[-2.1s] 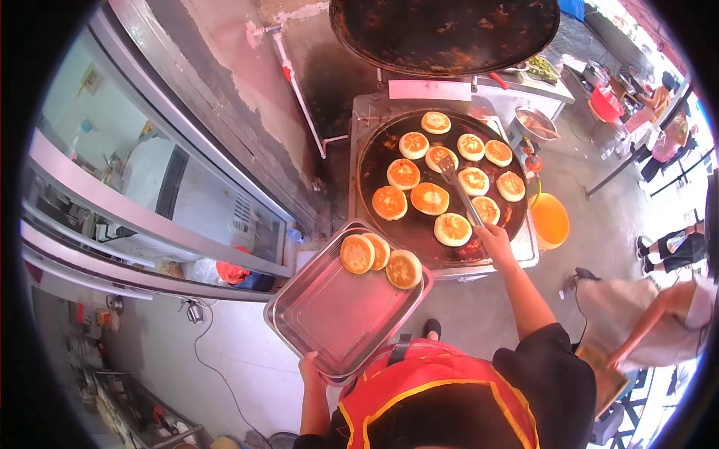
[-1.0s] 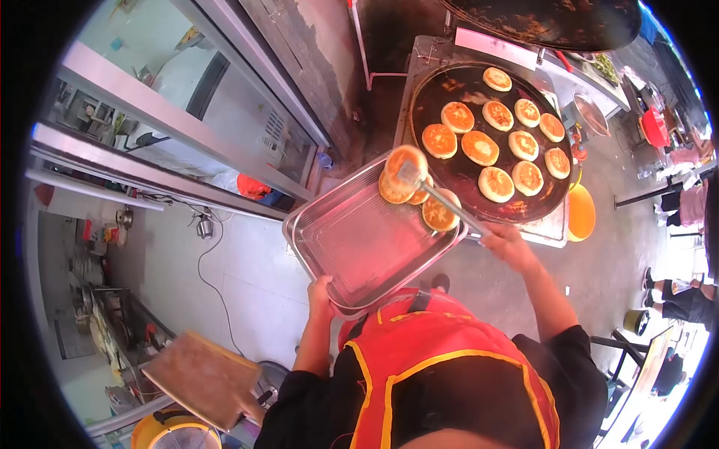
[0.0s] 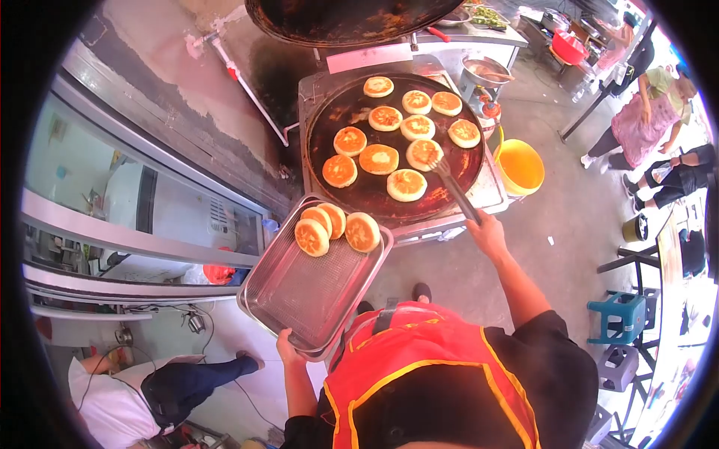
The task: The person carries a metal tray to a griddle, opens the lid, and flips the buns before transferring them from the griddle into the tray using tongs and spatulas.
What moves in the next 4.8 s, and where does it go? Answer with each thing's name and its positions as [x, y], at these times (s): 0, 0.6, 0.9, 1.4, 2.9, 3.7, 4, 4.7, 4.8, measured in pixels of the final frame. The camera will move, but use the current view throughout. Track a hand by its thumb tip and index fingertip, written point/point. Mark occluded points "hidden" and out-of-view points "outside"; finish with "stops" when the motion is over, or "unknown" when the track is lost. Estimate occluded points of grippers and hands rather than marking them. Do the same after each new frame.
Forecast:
slotted metal tongs: [456, 192] [449, 148] [458, 137] [468, 156] [407, 248] [395, 205] [361, 193] [365, 198] [373, 187]
round golden bun: [464, 134] [464, 134] [464, 134] [464, 134] [355, 243] stops
round golden bun: [339, 171] [339, 171] [339, 171] [339, 171] [339, 171] [339, 171] [331, 169] [315, 250] [315, 250]
round golden bun: [418, 128] [418, 128] [431, 117] [423, 124] stops
right hand: [469, 221]/[474, 214] [461, 165]/[462, 171] [466, 167]/[469, 162] [486, 184]/[489, 168] [453, 271]/[449, 254] [423, 221]/[422, 226] [388, 215]/[389, 218] [398, 229]/[398, 227] [395, 209]/[396, 214]

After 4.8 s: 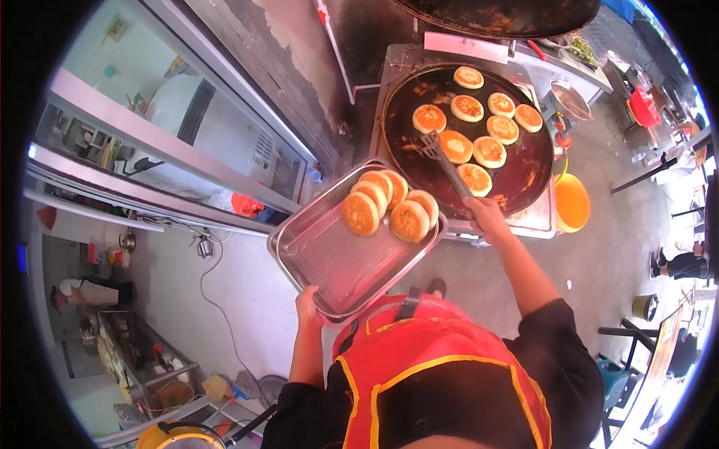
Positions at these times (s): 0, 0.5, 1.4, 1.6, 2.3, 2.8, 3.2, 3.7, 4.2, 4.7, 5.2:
slotted metal tongs: [451, 172] [446, 137] [464, 200] [460, 181] [479, 197] [450, 178] [404, 219] [519, 214] [492, 191] [493, 204] [474, 167]
round golden bun: [429, 119] [432, 99] [397, 225] stops
round golden bun: [455, 146] [455, 146] [455, 146] [453, 145] [432, 151] [426, 143] [352, 193] [349, 219] stops
round golden bun: [474, 180] [474, 180] [474, 180] [474, 180] [474, 180] [474, 180] [474, 180] [474, 180] [468, 157] [454, 149] [453, 135]
right hand: [465, 200]/[463, 206] [456, 169]/[456, 172] [486, 233]/[485, 241] [462, 207]/[459, 213] [500, 231]/[505, 218] [466, 209]/[464, 212] [451, 249]/[444, 242] [544, 253]/[541, 253] [507, 228]/[508, 220] [515, 238]/[516, 232] [486, 200]/[489, 199]

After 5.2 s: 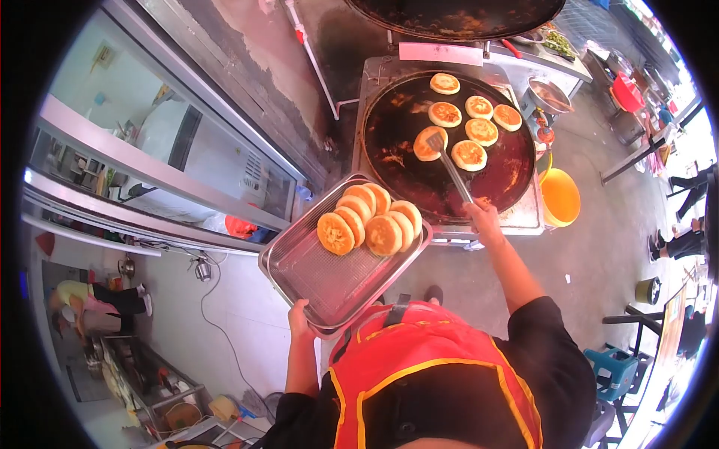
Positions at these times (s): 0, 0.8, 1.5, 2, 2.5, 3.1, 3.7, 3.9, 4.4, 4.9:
slotted metal tongs: [452, 172] [488, 187] [471, 107] [449, 100] [503, 148] [522, 213] [500, 201] [496, 192] [524, 153] [511, 136]
round golden bun: [445, 83] [445, 83] [445, 83] [420, 88] [413, 99] stops
right hand: [467, 204]/[469, 202] [505, 218]/[504, 223] [478, 113]/[477, 119] [469, 119]/[472, 109] [521, 194]/[529, 182] [530, 243]/[526, 248] [511, 218]/[509, 226] [506, 211]/[505, 219] [530, 182]/[535, 183] [514, 158]/[521, 159]

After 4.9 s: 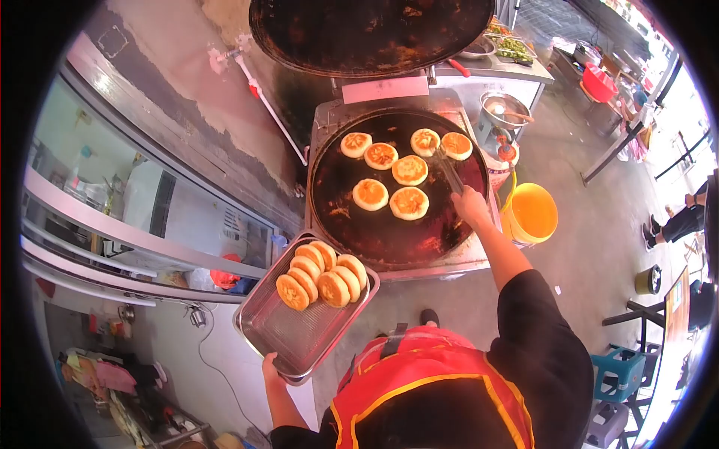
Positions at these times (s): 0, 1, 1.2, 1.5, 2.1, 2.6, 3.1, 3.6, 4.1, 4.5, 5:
slotted metal tongs: [449, 172] [457, 146] [474, 179] [492, 198] [479, 172] [479, 164] [488, 174] [385, 283] [401, 256] [382, 224] [351, 297]
round golden bun: [370, 194] [370, 194] [370, 194] [370, 194] [370, 194] [370, 194] [370, 194] [370, 194] [370, 194] [370, 189] [327, 273]
round golden bun: [456, 146] [456, 146] [456, 146] [456, 146] [455, 143] [451, 145] [462, 144] [344, 261] [340, 300] [338, 302] [345, 299]
round golden bun: [425, 141] [428, 128] [444, 164] [441, 170] stops
right hand: [454, 195]/[464, 194] [474, 171]/[473, 163] [502, 199]/[498, 179] [515, 223]/[515, 204] [488, 185]/[488, 191] [503, 189]/[500, 171] [501, 198]/[498, 201] [435, 309]/[434, 310] [434, 285]/[433, 284] [394, 242]/[394, 244] [404, 311]/[399, 306]

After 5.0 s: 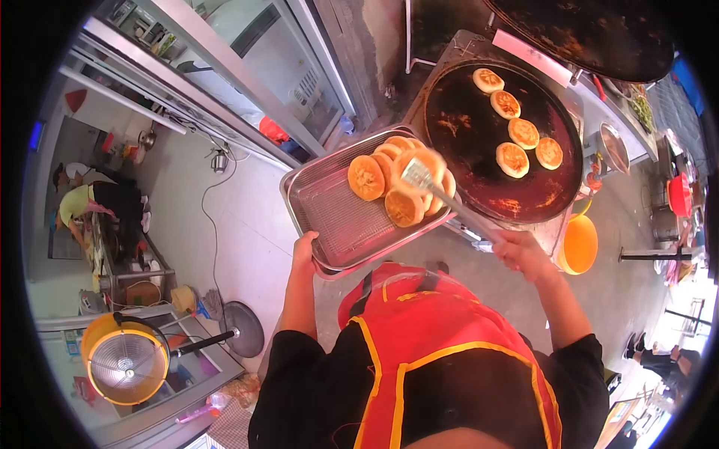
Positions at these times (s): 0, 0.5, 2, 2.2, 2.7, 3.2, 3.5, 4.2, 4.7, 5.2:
slotted metal tongs: [452, 204] [487, 166] [503, 147] [509, 150] [522, 153] [533, 151] [552, 169] [559, 171] [547, 167] [540, 210]
round golden bun: [381, 171] [382, 171] [383, 172] [383, 171] [382, 172] [391, 162] stops
round golden bun: [417, 172] [389, 213] [393, 213] [391, 214] [390, 213] [387, 213] stops
round golden bun: [488, 80] [488, 80] [489, 107] [487, 115] [477, 112] stops
right hand: [498, 246]/[490, 240] [521, 211]/[514, 206] [511, 182]/[519, 170] [530, 185]/[534, 166] [527, 184]/[533, 184] [535, 182]/[537, 182] [552, 202]/[553, 199] [557, 198]/[560, 195] [549, 196]/[551, 195] [544, 247]/[556, 231]

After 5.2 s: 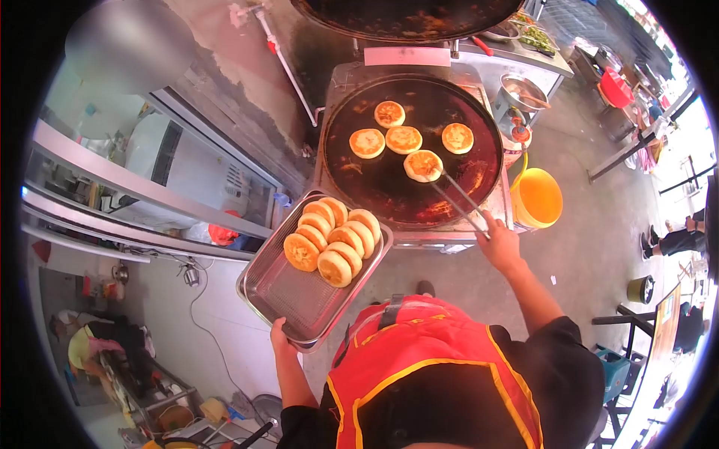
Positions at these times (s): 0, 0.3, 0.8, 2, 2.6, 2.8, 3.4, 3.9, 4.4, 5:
slotted metal tongs: [460, 202] [459, 201] [430, 202] [419, 165] [440, 195] [433, 198] [317, 257] [388, 169] [446, 147] [481, 177]
round golden bun: [422, 165] [422, 164] [399, 163] [325, 275] [324, 276] [328, 274] [331, 272] [328, 277] stops
round golden bun: [403, 139] [403, 139] [403, 139] [399, 136] [397, 166] [390, 173] [258, 273] [284, 257] stops
round golden bun: [366, 143] [366, 143] [366, 143] [366, 143] [366, 143] [366, 143] [366, 143] [362, 141] [420, 124] [422, 135]
right hand: [481, 233]/[486, 212] [478, 219]/[479, 226] [457, 235]/[455, 236] [429, 184]/[428, 188] [467, 221]/[465, 200] [457, 232]/[452, 221] [360, 270]/[355, 252] [403, 188]/[404, 191] [466, 175]/[466, 154] [495, 202]/[496, 205]

